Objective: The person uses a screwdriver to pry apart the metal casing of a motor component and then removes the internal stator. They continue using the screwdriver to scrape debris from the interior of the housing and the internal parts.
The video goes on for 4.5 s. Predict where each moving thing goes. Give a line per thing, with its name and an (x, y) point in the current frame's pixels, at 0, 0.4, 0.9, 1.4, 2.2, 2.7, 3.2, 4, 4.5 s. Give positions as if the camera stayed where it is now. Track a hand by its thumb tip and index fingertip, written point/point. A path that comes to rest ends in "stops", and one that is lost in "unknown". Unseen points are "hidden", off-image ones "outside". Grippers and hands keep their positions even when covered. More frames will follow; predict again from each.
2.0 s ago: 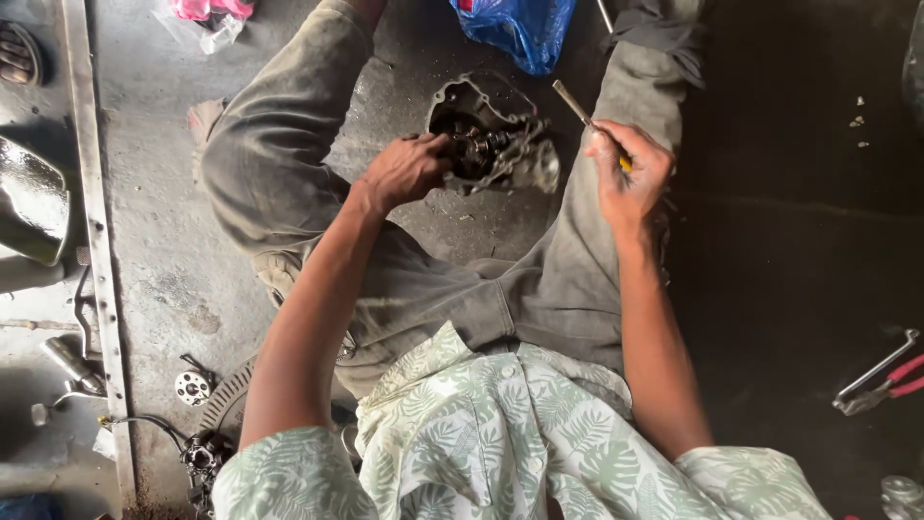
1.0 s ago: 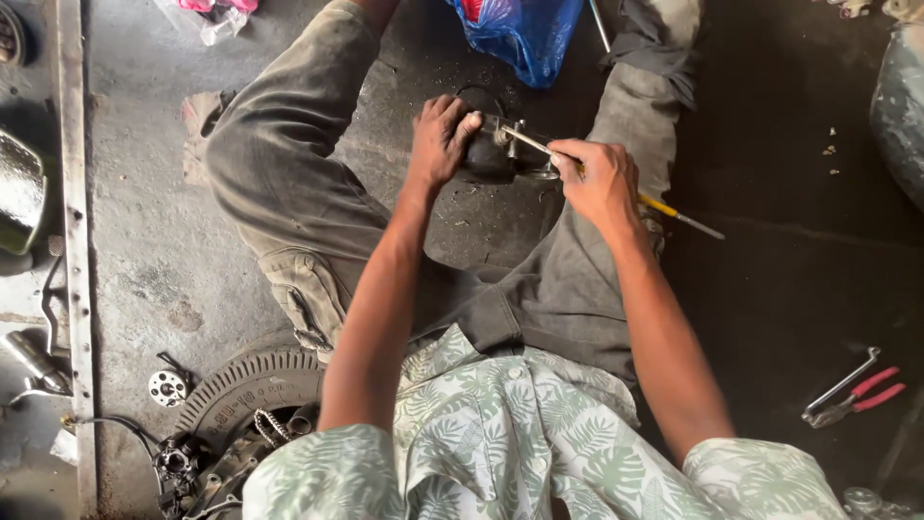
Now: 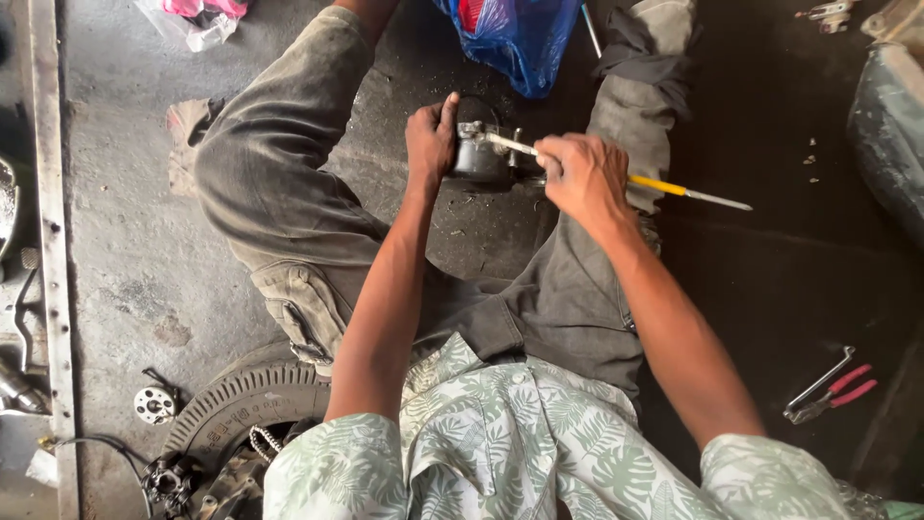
long yellow screwdriver: (616, 173) (605, 178) (587, 181) (589, 174) (575, 184) (603, 67) (525, 35) (488, 38) (480, 47)
right hand: (553, 156)/(540, 152) (544, 169)/(532, 155) (529, 163)/(526, 160) (520, 160)/(513, 154) (520, 158)/(513, 159) (527, 114)/(514, 111) (514, 81)/(492, 76) (474, 90)/(475, 70) (472, 93)/(474, 73)

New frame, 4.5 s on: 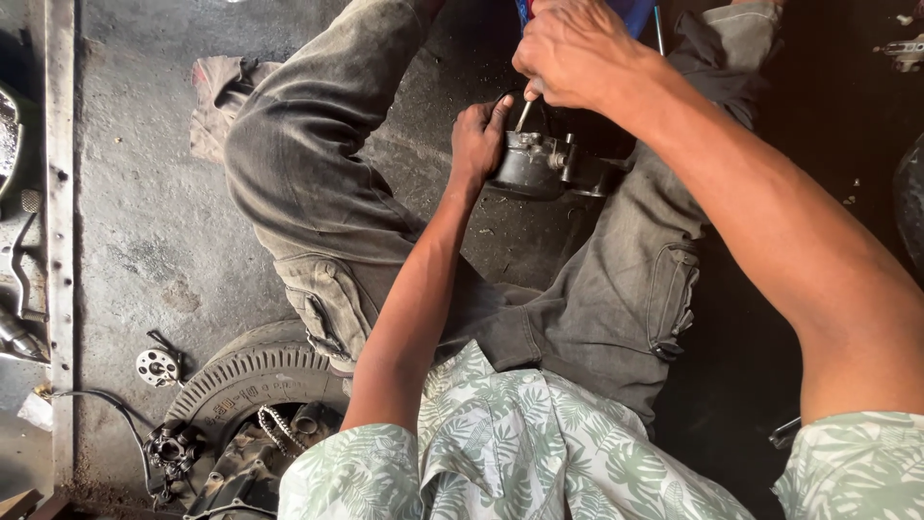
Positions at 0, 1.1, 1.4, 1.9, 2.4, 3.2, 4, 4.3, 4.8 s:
long yellow screwdriver: (553, 48) (558, 51) (563, 44) (557, 55) (566, 47) (690, 78) (689, 100) (688, 97) (671, 86)
left hand: (509, 95)/(504, 121) (511, 98)/(499, 131) (513, 98)/(503, 130) (516, 97)/(499, 129) (513, 99)/(501, 133) (511, 99)/(497, 135) (507, 99)/(489, 135) stops
right hand: (535, 95)/(541, 75) (540, 102)/(548, 86) (540, 87)/(551, 72) (538, 99)/(536, 82) (544, 92)/(551, 77) (603, 124)/(626, 118) (594, 136)/(616, 139) (594, 135)/(618, 138) (580, 139)/(603, 142)

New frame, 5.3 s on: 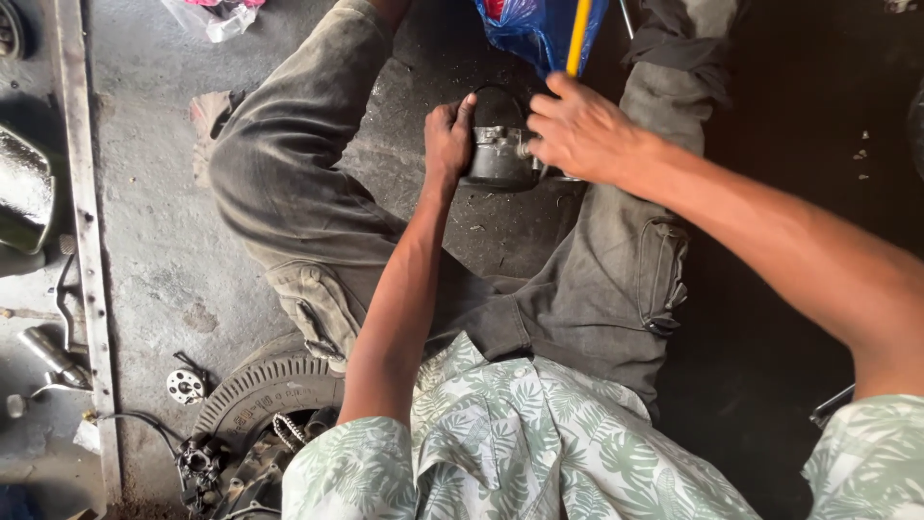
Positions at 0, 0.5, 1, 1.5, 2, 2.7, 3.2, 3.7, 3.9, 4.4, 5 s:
dark metal motor housing: (507, 157) (509, 152) (514, 142) stops
long yellow screwdriver: (572, 69) (689, 154) (661, 161) (651, 166) (647, 174) (623, 201) (624, 202) (631, 190) (636, 195) (615, 223) (682, 141)
left hand: (472, 93)/(462, 127) (468, 87)/(462, 129) (499, 88)/(487, 100) (496, 83)/(482, 101) (497, 85)/(481, 108) (497, 87)/(484, 101) (497, 85)/(481, 113) stops
right hand: (545, 148)/(553, 146) (585, 153)/(605, 157) (564, 143)/(582, 150) (565, 138)/(586, 147) (562, 140)/(582, 152) (554, 155)/(575, 171) (557, 155)/(578, 175) (563, 142)/(582, 161) (563, 147)/(580, 164) (566, 171)/(566, 179) (587, 142)/(578, 143)

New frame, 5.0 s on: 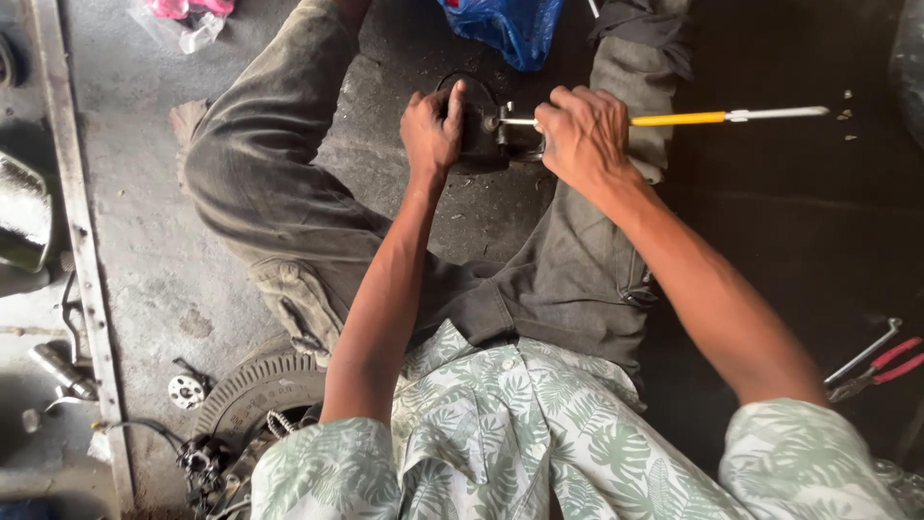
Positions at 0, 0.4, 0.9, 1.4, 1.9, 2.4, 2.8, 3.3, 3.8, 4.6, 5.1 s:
long yellow screwdriver: (653, 120) (655, 130) (608, 142) (603, 130) (623, 156) (611, 174) (630, 137) (604, 39) (591, 35) (657, 156) (648, 174)
left hand: (461, 82)/(453, 105) (462, 81)/(451, 102) (446, 86)/(446, 111) (449, 88)/(448, 116) (447, 84)/(440, 117) (444, 80)/(440, 119) (449, 80)/(450, 112) (451, 80)/(451, 113) (455, 85)/(457, 109) (450, 79)/(450, 111) (450, 84)/(443, 117)
right hand: (559, 129)/(550, 130) (561, 137)/(551, 138) (535, 124)/(541, 126) (529, 114)/(535, 120) (546, 146)/(554, 150) (534, 154)/(540, 156) (537, 117)/(545, 119) (514, 90)/(515, 91) (526, 101)/(526, 99) (555, 152)/(549, 142) (562, 148)/(558, 147)

